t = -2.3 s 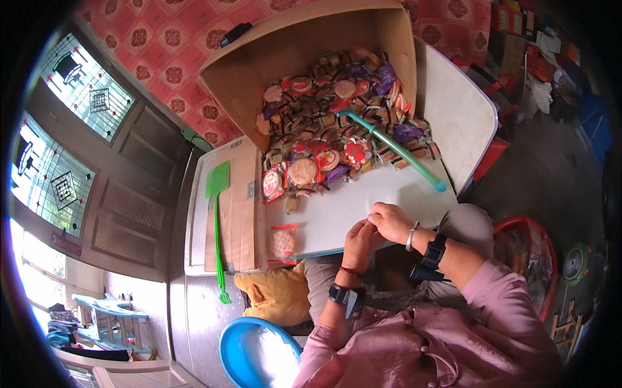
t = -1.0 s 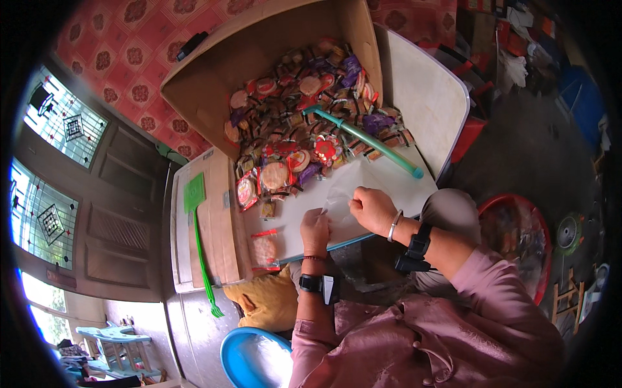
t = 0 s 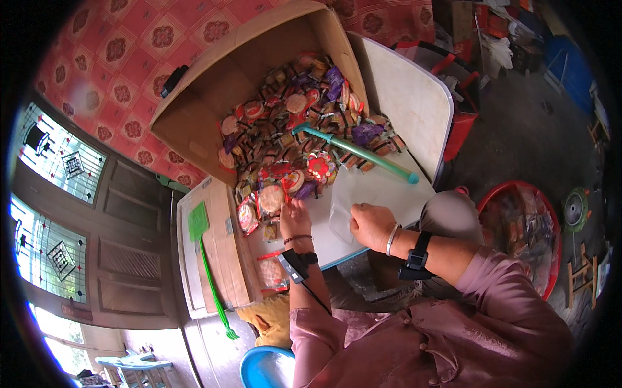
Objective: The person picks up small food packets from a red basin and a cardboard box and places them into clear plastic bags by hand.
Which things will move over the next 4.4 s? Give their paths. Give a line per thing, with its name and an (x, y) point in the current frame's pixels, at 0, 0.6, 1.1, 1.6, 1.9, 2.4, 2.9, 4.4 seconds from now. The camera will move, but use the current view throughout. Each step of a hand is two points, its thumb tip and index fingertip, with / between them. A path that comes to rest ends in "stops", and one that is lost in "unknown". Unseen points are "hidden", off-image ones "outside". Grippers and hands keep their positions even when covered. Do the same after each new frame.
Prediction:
clear plastic bag: (348, 202) (347, 199) (349, 205) (351, 205) (354, 206) (359, 213) stops
round cracker packet with red edges: (271, 198) (290, 219) (324, 248) (340, 256) (340, 257) (349, 247) (354, 226) (361, 212)
left hand: (283, 203)/(288, 201) (280, 241)/(286, 232) (302, 257)/(302, 261) (318, 260)/(315, 266) (318, 259)/(314, 265) (334, 252)/(332, 257) (343, 248)/(340, 244) (346, 238)/(342, 239)
right hand: (353, 219)/(359, 217) (349, 222)/(353, 219) (349, 224)/(352, 219) (359, 229)/(357, 223) (358, 234)/(357, 227) (350, 251)/(352, 247) (346, 244)/(350, 241) (362, 225)/(362, 220)

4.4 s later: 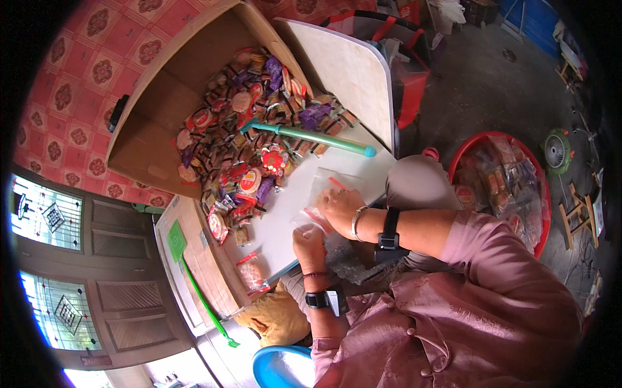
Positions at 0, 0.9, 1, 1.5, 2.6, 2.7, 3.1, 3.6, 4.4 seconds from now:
round cracker packet with red edges: (250, 181) (250, 181) (250, 181) (250, 181) (250, 182) (250, 183) (266, 221) (311, 242) (317, 241)
left hand: (316, 226)/(313, 227) (322, 226)/(312, 218) (321, 224)/(310, 219) (324, 223)/(322, 224) (251, 200)/(248, 195) (245, 202)/(243, 198) (250, 236)/(253, 234) (290, 249)/(294, 250) (302, 238)/(306, 240)
right hand: (328, 210)/(328, 204) (330, 203)/(332, 194) (322, 206)/(326, 197) (329, 219)/(323, 214) (327, 219)/(323, 214) (327, 218)/(324, 214) (325, 217)/(325, 216) (321, 219)/(320, 215) (316, 236)/(315, 229)

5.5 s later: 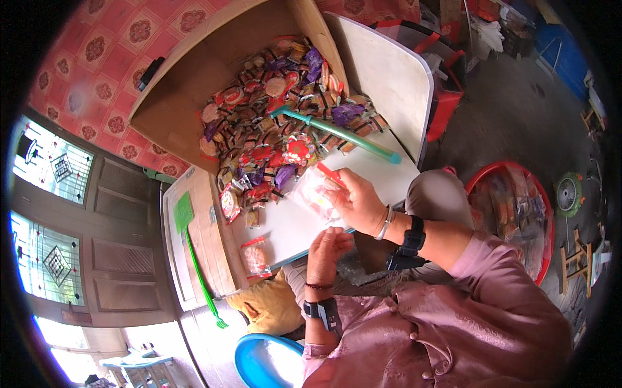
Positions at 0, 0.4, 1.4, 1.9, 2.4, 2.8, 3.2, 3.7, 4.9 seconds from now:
clear plastic bag: (319, 194) (304, 207) (304, 209) (356, 174) (510, 170) (540, 216) (508, 241) (528, 237) (536, 227)
round cracker packet with red edges: (309, 194) (289, 218) (290, 213) (340, 175) (500, 158) (535, 204) (504, 233) (524, 226) (537, 220)
round cracker packet with red edges: (326, 192) (318, 201) (325, 200) (382, 168) (526, 182) (547, 228) (515, 251) (534, 246) (540, 240)
left hand: (330, 230)/(341, 230) (301, 234)/(312, 217) (287, 232)/(294, 223) (296, 221)/(296, 215) (300, 216)/(303, 216) (299, 216)/(302, 216) (297, 218)/(300, 214) (299, 218)/(299, 215) (300, 217)/(303, 223)
right hand: (329, 193)/(333, 182) (326, 194)/(329, 188) (310, 197)/(317, 190) (367, 160)/(367, 154) (532, 188)/(526, 178) (551, 232)/(549, 230) (520, 253)/(518, 250) (538, 249)/(533, 246) (523, 233)/(532, 232)

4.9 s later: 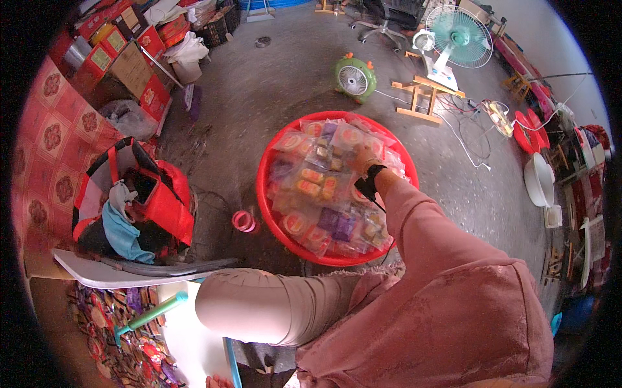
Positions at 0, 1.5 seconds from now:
left hand: (208, 382)/(215, 382) (216, 365)/(214, 362)
right hand: (349, 162)/(355, 148) (183, 367)/(185, 362)

